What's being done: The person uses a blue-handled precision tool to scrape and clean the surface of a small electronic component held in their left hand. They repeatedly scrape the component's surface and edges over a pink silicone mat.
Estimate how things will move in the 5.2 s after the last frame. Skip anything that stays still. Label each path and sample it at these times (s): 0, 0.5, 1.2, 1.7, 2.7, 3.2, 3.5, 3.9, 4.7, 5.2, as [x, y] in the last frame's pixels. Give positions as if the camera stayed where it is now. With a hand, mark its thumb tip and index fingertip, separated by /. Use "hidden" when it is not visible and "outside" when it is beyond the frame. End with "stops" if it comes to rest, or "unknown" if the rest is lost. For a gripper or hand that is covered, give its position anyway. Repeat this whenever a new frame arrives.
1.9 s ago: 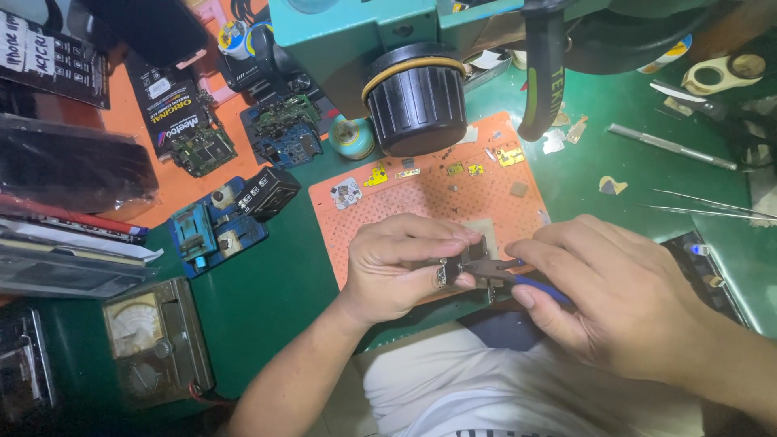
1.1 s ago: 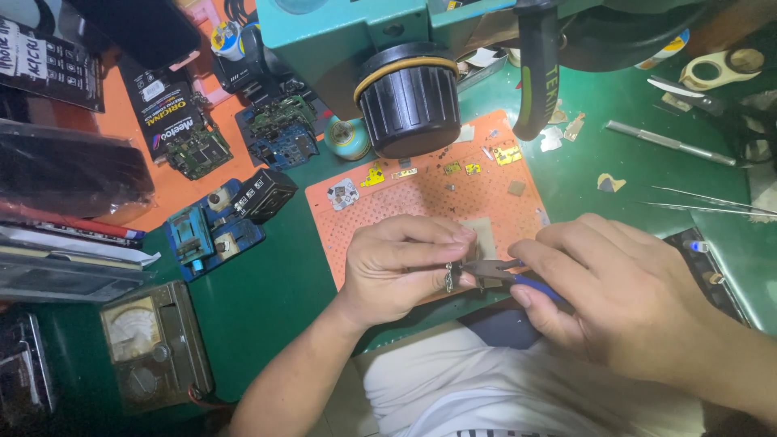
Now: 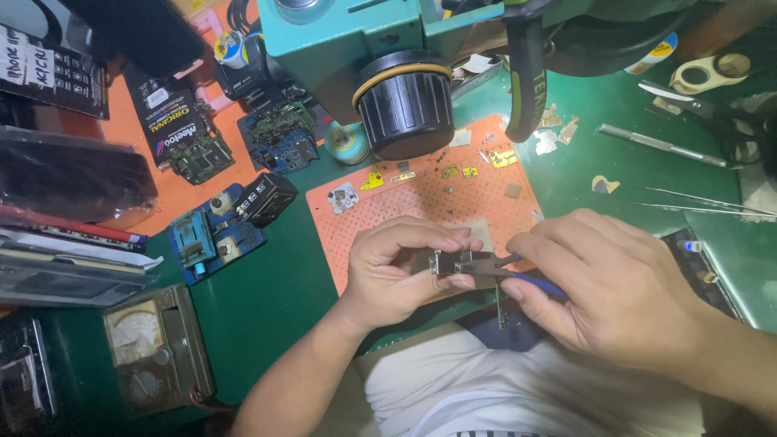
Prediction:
left hand: [468, 284]/[453, 248] [473, 281]/[457, 256] [472, 283]/[459, 251] [476, 286]/[461, 257] [469, 272]/[465, 258] [472, 273]/[469, 254] [476, 276]/[466, 249] [475, 282]/[459, 251] stops
right hand: [510, 278]/[515, 252] [511, 284]/[513, 259] [520, 284]/[514, 259] [524, 292]/[511, 264] [523, 285]/[521, 259] [520, 278]/[528, 265] [523, 286]/[524, 265] [522, 281]/[523, 257] stops

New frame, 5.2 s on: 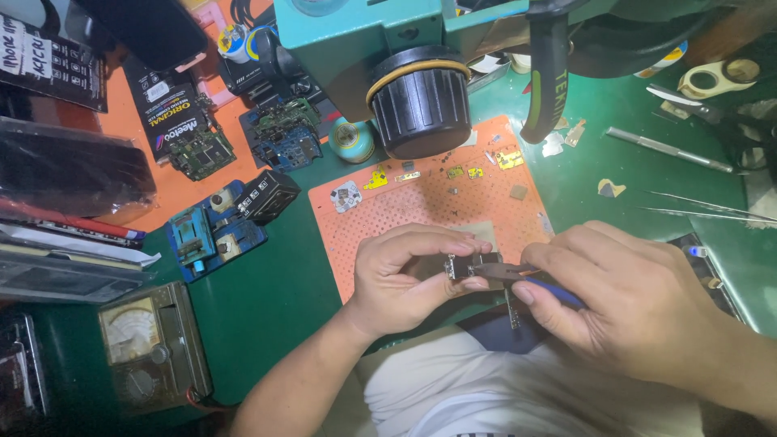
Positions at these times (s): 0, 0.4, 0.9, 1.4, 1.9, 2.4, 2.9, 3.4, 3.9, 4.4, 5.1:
right hand: [526, 284]/[529, 263] [535, 287]/[525, 269] [538, 294]/[521, 275] [535, 290]/[528, 268] [534, 281]/[531, 267] [535, 280]/[534, 265] [534, 279]/[535, 259] [534, 276]/[534, 254] [526, 271]/[529, 243] [520, 277]/[523, 251] [521, 279]/[524, 257]

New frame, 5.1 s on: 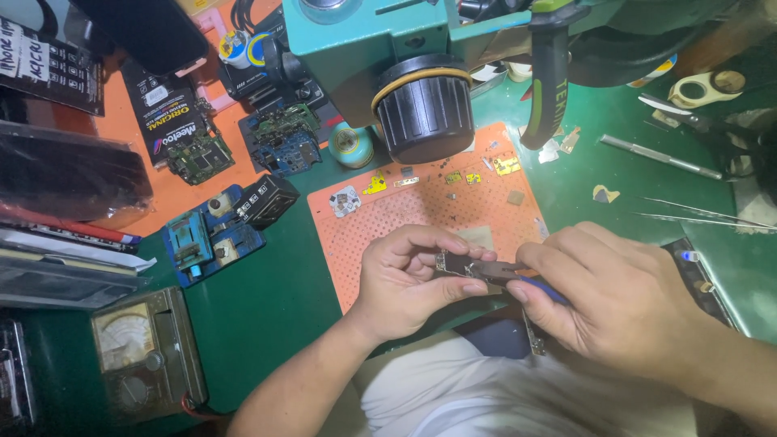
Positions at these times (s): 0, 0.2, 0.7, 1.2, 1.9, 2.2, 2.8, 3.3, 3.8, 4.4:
blue-handled cutting pliers: [507, 273] [507, 273] [507, 274] [506, 272] [505, 268] [505, 266] [637, 192] hidden hidden [566, 245]
narrow black phone logic board: [475, 268] [473, 268] [474, 269] [472, 273] [474, 269] [475, 269] [473, 264] [472, 268] [470, 271] [501, 286]
left hand: [479, 291]/[461, 254] [479, 292]/[457, 253] [479, 291]/[461, 254] [482, 288]/[474, 265] [477, 288]/[466, 237] [477, 284]/[458, 224] [462, 276]/[440, 223] [461, 283]/[436, 211] [463, 288]/[433, 206] [461, 335]/[454, 224]
right hand: [522, 283]/[523, 261] [521, 282]/[522, 259] [519, 283]/[523, 260] [514, 281]/[521, 266] [512, 276]/[522, 259] [511, 271]/[524, 259] [627, 198]/[656, 200] [662, 186]/[662, 148] [649, 191]/[672, 121] [544, 279]/[535, 248]

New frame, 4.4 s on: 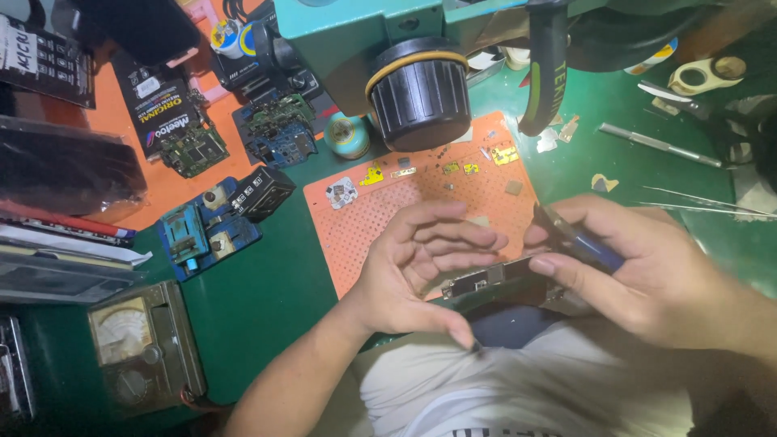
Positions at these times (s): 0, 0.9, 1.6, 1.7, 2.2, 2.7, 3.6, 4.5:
blue-handled cutting pliers: [566, 232] [519, 258] [509, 256] stops
narrow black phone logic board: [500, 274] [444, 243] [454, 241] [455, 241] [455, 242] [455, 242] [463, 249] [457, 243]
left hand: [460, 323]/[453, 211] [450, 277]/[460, 231] [453, 274]/[466, 217] [454, 274]/[467, 216] [457, 270]/[468, 220] [456, 268]/[468, 221] [464, 280]/[473, 228] [458, 272]/[467, 225]
right hand: [543, 266]/[534, 236] [530, 278]/[525, 236] [517, 270]/[518, 236] [515, 269]/[518, 238] [512, 269]/[521, 242] [511, 272]/[516, 240] [524, 272]/[518, 253] [518, 273]/[525, 245]

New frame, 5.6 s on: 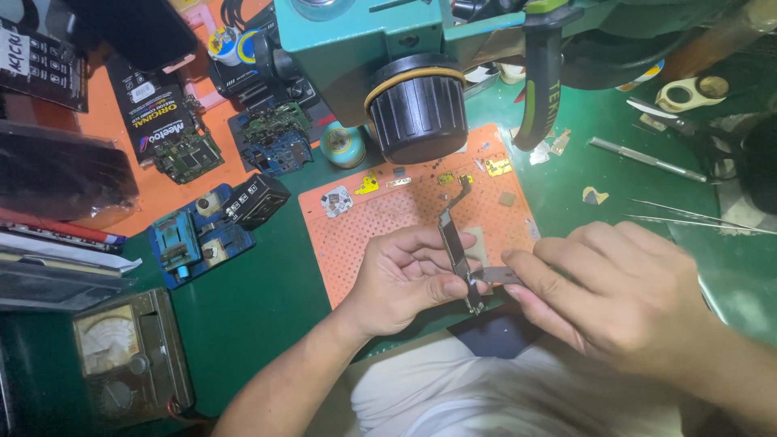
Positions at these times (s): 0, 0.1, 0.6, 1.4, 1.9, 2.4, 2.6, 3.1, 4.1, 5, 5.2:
right hand: [513, 286]/[519, 257] [514, 287]/[518, 262] [518, 290]/[514, 274] [517, 286]/[525, 260] [513, 285]/[523, 264] [512, 285]/[521, 258] [513, 284]/[524, 261] [521, 291]/[519, 270] [515, 283]/[522, 257] [514, 280]/[523, 259] [524, 286]/[516, 269]

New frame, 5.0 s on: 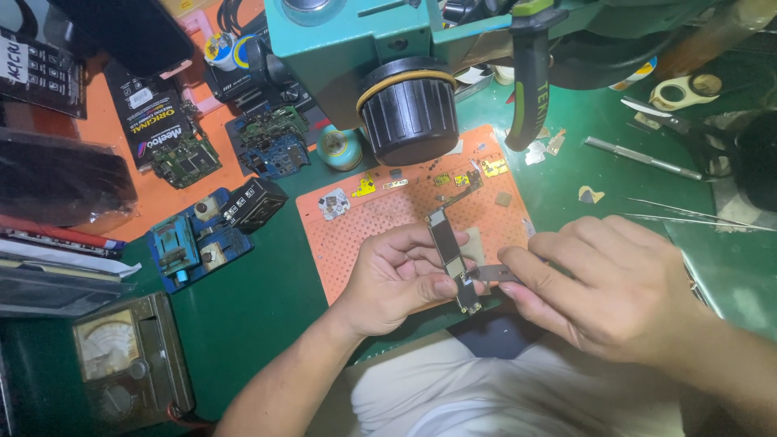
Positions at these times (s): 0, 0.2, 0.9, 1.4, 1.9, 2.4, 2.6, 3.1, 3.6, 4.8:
blue-handled cutting pliers: [501, 274] [507, 279] [506, 271] [502, 273] [499, 271] [500, 274] [499, 273] [499, 276] [500, 274] [529, 254]
narrow black phone logic board: [452, 256] [458, 263] [452, 252] [453, 255] [455, 254] [454, 256] [455, 256] [456, 257] [456, 257] [407, 270]
left hand: [452, 286]/[460, 244] [457, 294]/[470, 242] [447, 280]/[464, 237] [450, 283]/[465, 237] [451, 281]/[466, 237] [450, 283]/[465, 237] [450, 283]/[464, 236] [450, 283]/[464, 236] [456, 281]/[470, 236] [396, 285]/[367, 272]
right hand: [508, 280]/[517, 259] [518, 285]/[510, 268] [511, 285]/[515, 255] [504, 284]/[514, 257] [502, 281]/[513, 256] [506, 287]/[512, 254] [505, 286]/[515, 258] [505, 286]/[516, 261] [505, 283]/[519, 260] [538, 262]/[523, 240]

